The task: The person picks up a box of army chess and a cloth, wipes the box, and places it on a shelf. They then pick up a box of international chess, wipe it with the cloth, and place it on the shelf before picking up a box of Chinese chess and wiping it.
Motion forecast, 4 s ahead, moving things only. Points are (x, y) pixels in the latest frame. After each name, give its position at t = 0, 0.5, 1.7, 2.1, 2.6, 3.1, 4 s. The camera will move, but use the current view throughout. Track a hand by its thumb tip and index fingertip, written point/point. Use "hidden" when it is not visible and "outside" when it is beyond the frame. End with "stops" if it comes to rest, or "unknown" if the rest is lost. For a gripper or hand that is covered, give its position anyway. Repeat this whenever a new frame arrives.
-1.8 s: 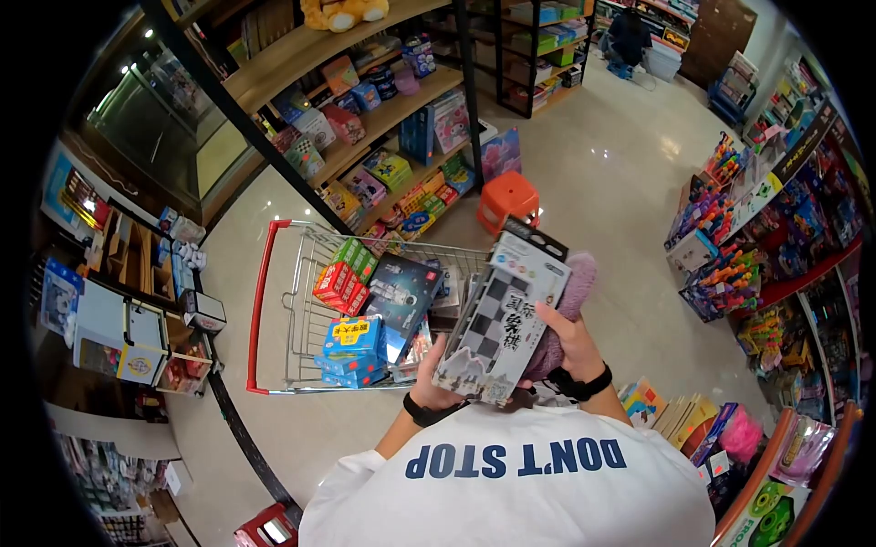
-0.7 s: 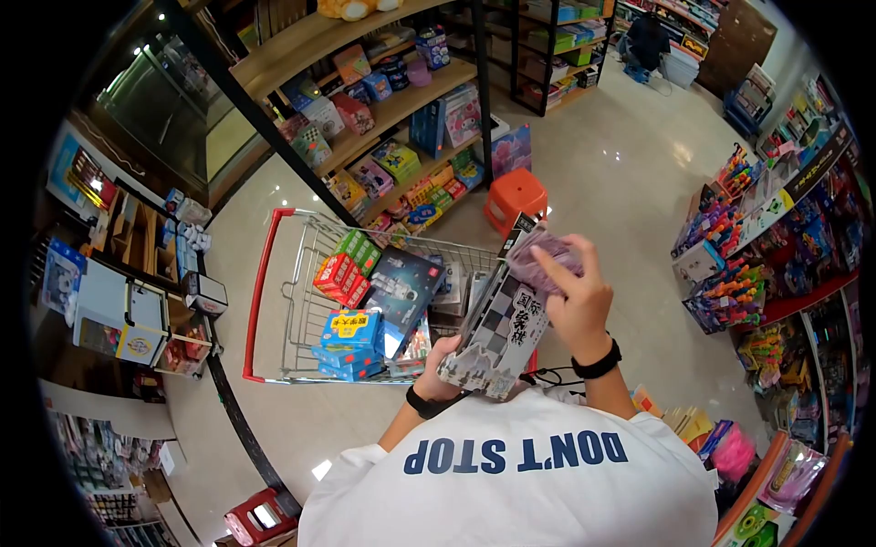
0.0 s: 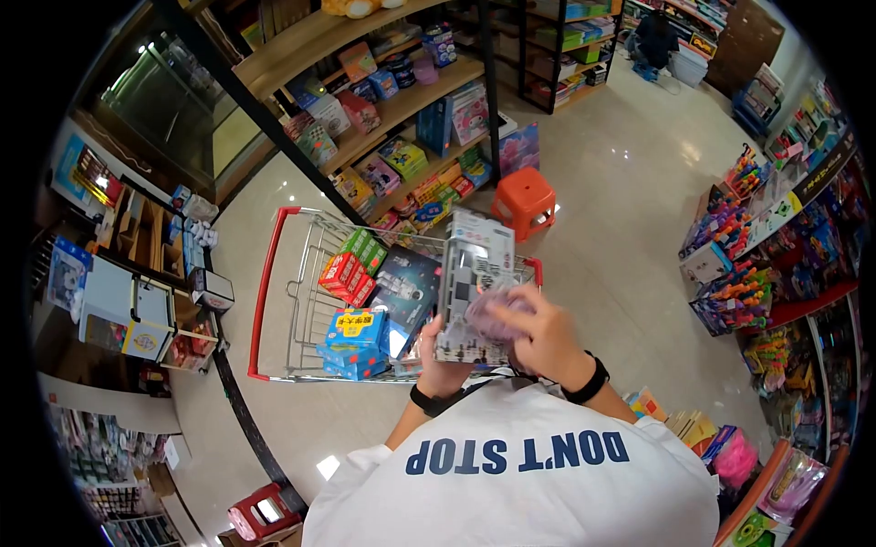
international chess box: (476, 287) (468, 293) (490, 310) (460, 295) (451, 286) (496, 308) (504, 312)
purple cloth: (498, 315) (470, 353) (555, 308) (513, 330) (498, 343) (513, 304) (496, 316)
left hand: (433, 314)/(474, 305) (429, 315)/(466, 305) (478, 347)/(472, 308) (455, 329)/(446, 298) (445, 320)/(425, 289) (481, 339)/(464, 300) (488, 343)/(470, 304)
right hand: (519, 333)/(495, 309) (494, 365)/(465, 349) (563, 285)/(562, 264) (511, 322)/(499, 285) (518, 355)/(486, 334) (530, 325)/(508, 296) (510, 334)/(491, 304)

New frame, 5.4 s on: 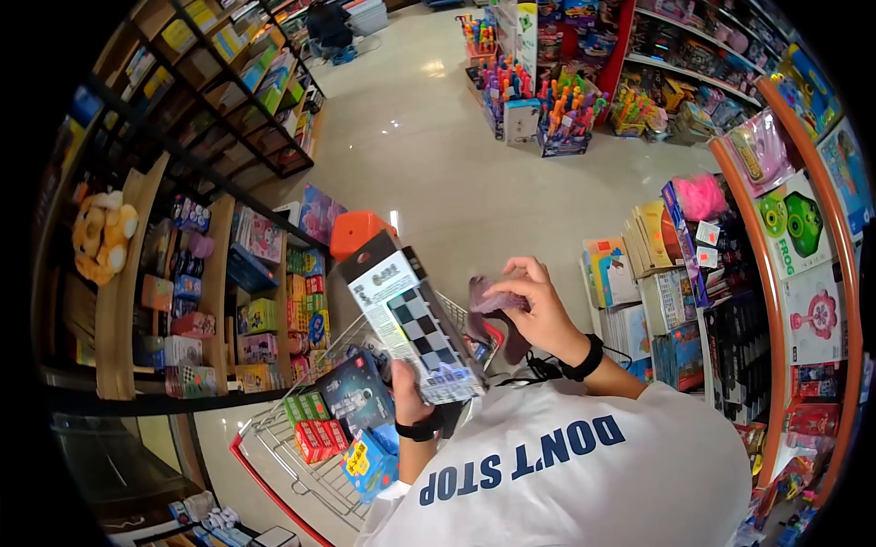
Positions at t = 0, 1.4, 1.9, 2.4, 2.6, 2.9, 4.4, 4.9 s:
international chess box: (413, 323) (488, 86) (391, 57) (355, 82) (350, 87) (308, 94) (309, 156) (324, 153)
purple cloth: (493, 308) (529, 109) (421, 61) hidden hidden hidden (308, 156) (322, 150)
left hand: (397, 362)/(413, 337) (481, 87)/(489, 91) (390, 59)/(396, 61) (357, 81)/(356, 88) (350, 86)/(350, 93) (308, 93)/(307, 101) (303, 148)/(315, 150) (321, 143)/(331, 147)
right hand: (509, 306)/(493, 293) outside outside (405, 5)/(402, 8) (378, 15)/(376, 19) (320, 40)/(320, 44) (274, 225)/(272, 214) (271, 224)/(272, 211)

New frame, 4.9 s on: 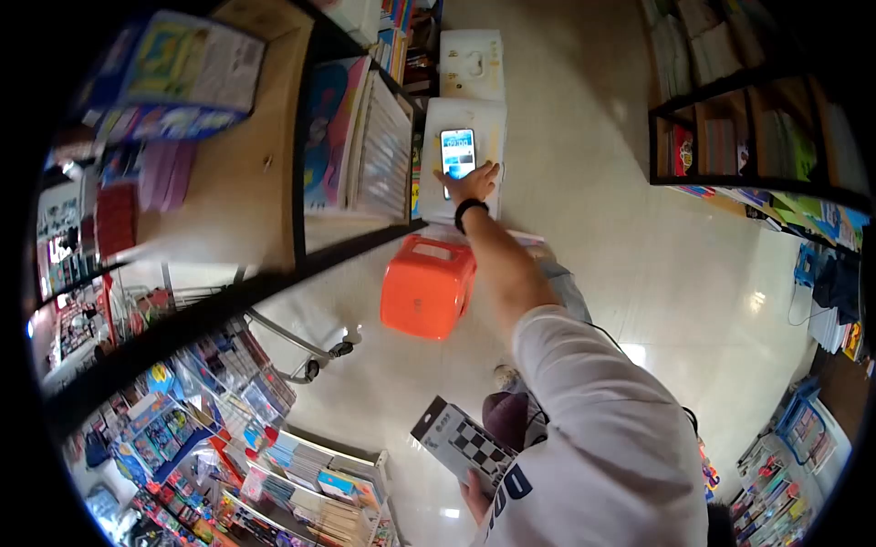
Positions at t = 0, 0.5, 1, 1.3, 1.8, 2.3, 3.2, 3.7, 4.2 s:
international chess box: (463, 444) outside outside outside outside outside outside outside (183, 508)
purple cloth: (505, 417) hidden hidden hidden outside outside outside (222, 539) (176, 505)
left hand: (468, 469)/(466, 460) outside outside outside outside outside outside outside (186, 514)/(185, 508)
right hand: (438, 173)/(493, 161) (570, 470)/(574, 445) outside outside outside outside outside (219, 539)/(222, 538) (178, 508)/(179, 505)

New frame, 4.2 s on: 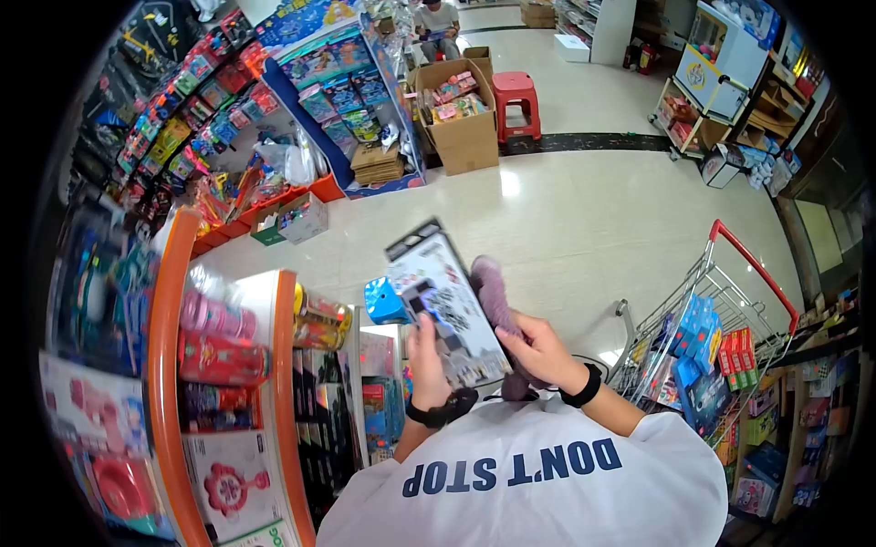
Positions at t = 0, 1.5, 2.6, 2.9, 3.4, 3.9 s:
international chess box: (446, 306) (672, 97) (769, 146) (793, 165) (810, 199) (823, 214)
purple cloth: (498, 317) hidden hidden hidden (807, 185) (820, 202)
left hand: (422, 317)/(435, 309) (660, 90)/(664, 101) (766, 144)/(766, 149) (791, 163)/(790, 168) (811, 194)/(810, 200) (824, 209)/(823, 216)
right hand: (500, 335)/(492, 324) (680, 93)/(670, 92) (770, 143)/(774, 153) (793, 162)/(797, 173) (808, 196)/(810, 207) (822, 211)/(823, 220)

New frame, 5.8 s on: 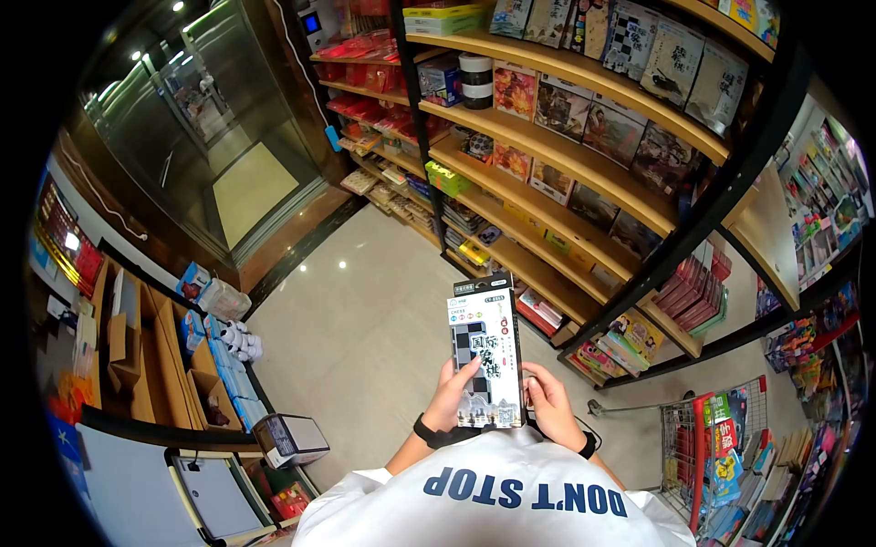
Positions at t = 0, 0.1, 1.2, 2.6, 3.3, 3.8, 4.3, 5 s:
international chess box: (486, 351) (490, 353) (575, 363) (589, 375) (587, 377) (586, 378) (585, 378) (592, 391)
left hand: (476, 360)/(483, 353) (482, 362)/(487, 355) (566, 367)/(567, 357) (583, 379)/(582, 371) unknown
right hand: (526, 381)/(517, 370) (528, 382)/(521, 367) (588, 398)/(587, 386) unknown

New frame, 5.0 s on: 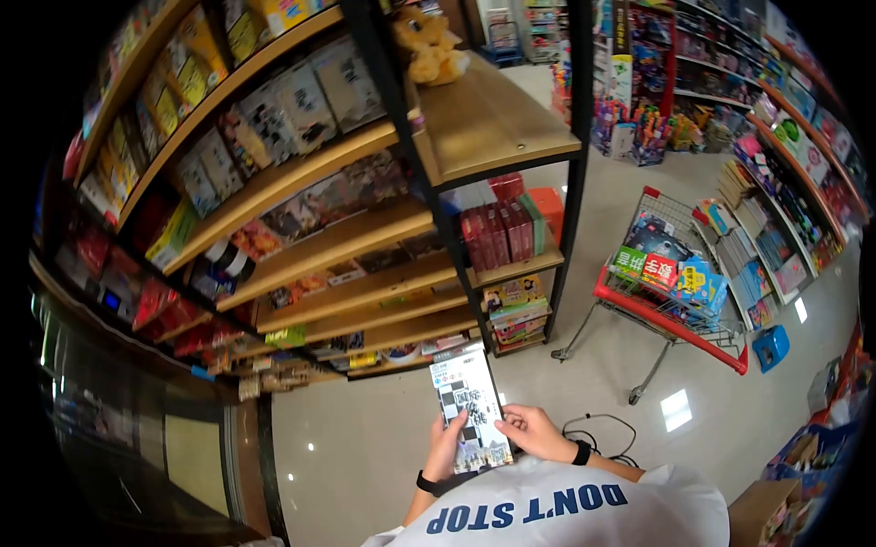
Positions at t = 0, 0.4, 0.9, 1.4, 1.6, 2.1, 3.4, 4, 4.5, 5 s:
international chess box: (471, 408) (546, 398) (673, 371) (688, 396) (688, 400) (694, 391) stops
left hand: (464, 413)/(465, 406) (542, 403)/(535, 395) (673, 376)/(661, 371) (688, 403)/(678, 394) (690, 408)/(679, 397) (696, 402)/(683, 392) (699, 399)/(688, 391) stops
right hand: (498, 426)/(494, 418) (576, 419)/(568, 413) (693, 384)/(684, 381) (702, 396)/(696, 398) (701, 397)/(695, 400) (706, 387)/(701, 391) (707, 386)/(700, 391) (709, 387)/(705, 393) stops

